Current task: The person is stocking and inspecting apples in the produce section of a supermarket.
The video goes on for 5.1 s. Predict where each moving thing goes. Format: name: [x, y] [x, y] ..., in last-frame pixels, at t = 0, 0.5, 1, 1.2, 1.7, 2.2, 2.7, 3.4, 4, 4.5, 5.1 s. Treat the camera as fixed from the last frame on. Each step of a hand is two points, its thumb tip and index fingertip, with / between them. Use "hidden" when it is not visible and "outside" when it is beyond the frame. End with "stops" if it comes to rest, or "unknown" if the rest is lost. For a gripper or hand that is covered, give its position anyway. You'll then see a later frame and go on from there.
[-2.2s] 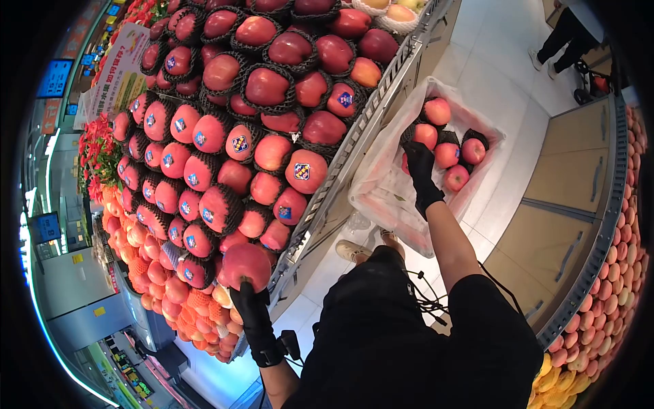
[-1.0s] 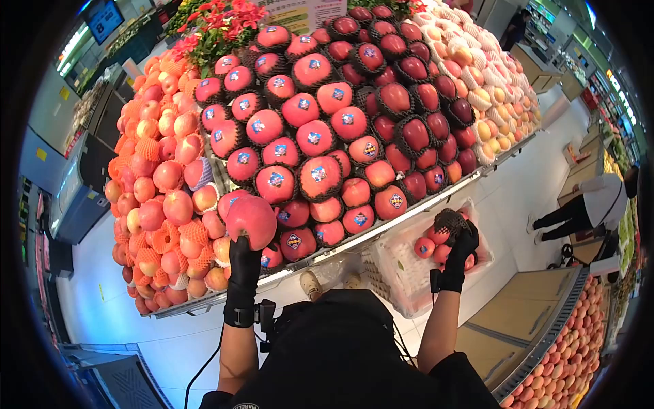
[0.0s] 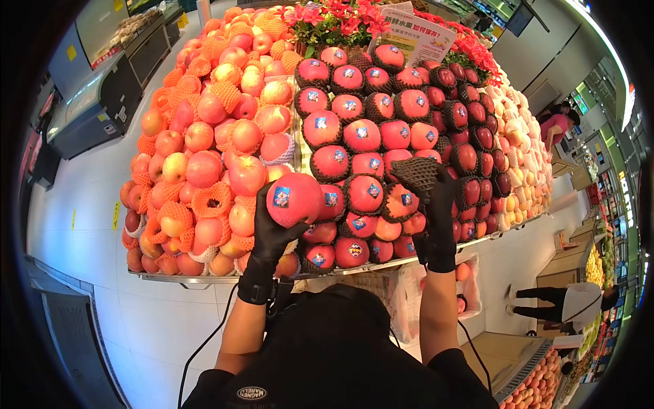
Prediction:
large red apple with blue sticker: [294, 199] [306, 209] [325, 214] [318, 212] [308, 198] [329, 188] [360, 153] [354, 159] stops
black foam net sleeve: [415, 174] [366, 169] [335, 167] [329, 166] [316, 163] [309, 159] [269, 169] [280, 170] [293, 175] [299, 198] [300, 205]
left hand: [311, 224]/[279, 183] [315, 235]/[292, 188] [328, 245]/[315, 187] [319, 239]/[308, 189] [312, 221]/[299, 183] [310, 198]/[304, 174] [257, 192]/[256, 178] [274, 188]/[262, 174] [278, 198]/[265, 179] [268, 187]/[276, 184] [273, 188]/[287, 192]
right hand: [424, 174]/[420, 169] [390, 151]/[394, 145] [358, 166]/[360, 150] [351, 175]/[354, 155] [345, 208]/[358, 173] [314, 218]/[347, 160] [346, 169]/[372, 133] [343, 157]/[354, 133] [324, 177]/[322, 168] [324, 181]/[322, 181] [327, 183]/[313, 184]

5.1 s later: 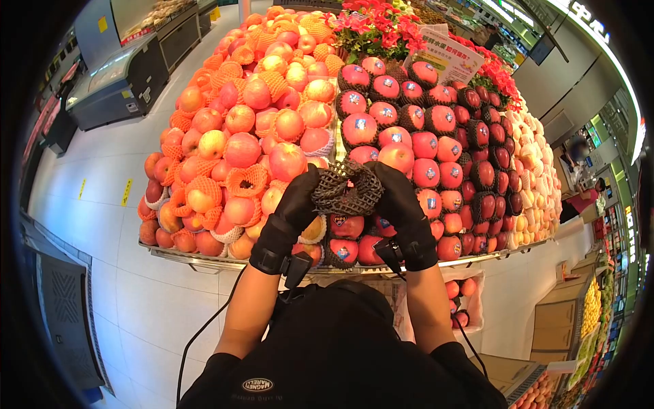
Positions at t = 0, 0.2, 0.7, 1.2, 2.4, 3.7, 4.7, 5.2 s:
large red apple with blue sticker: [395, 158] [395, 158] [395, 158] [395, 158] [395, 158] [395, 158] [394, 158] [407, 135]
black foam net sleeve: [346, 189] [342, 176] [339, 182] [337, 181] [358, 174] [350, 166] [322, 149] [312, 130]
left hand: [322, 171]/[334, 177] [315, 160]/[331, 165] [304, 161]/[334, 159] [319, 168]/[334, 168] [335, 173]/[319, 142] [324, 173]/[332, 154] [312, 162]/[308, 147] [331, 159]/[313, 139]
right hand: [376, 171]/[362, 171] [373, 167]/[366, 168] [368, 184]/[364, 179] [358, 180]/[356, 172] [368, 166]/[376, 161] [375, 173]/[367, 153] [382, 174]/[392, 138] [410, 139]/[411, 119]

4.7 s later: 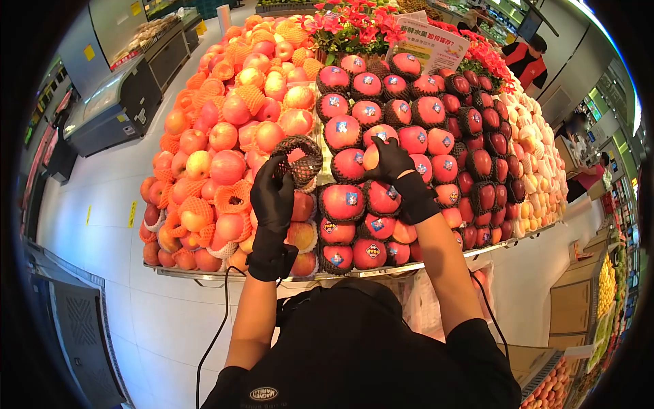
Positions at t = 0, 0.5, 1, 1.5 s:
large red apple with blue sticker: [379, 158] [383, 135] [357, 162] [346, 170]
black foam net sleeve: [297, 161] [284, 143] [315, 127] [310, 136]
left hand: [288, 175]/[282, 160] [305, 170]/[287, 151] [362, 201]/[335, 142] [339, 192]/[312, 147]
right hand: [368, 176]/[375, 137] [386, 139]/[387, 117] [350, 177]/[364, 148] [340, 188]/[355, 139]

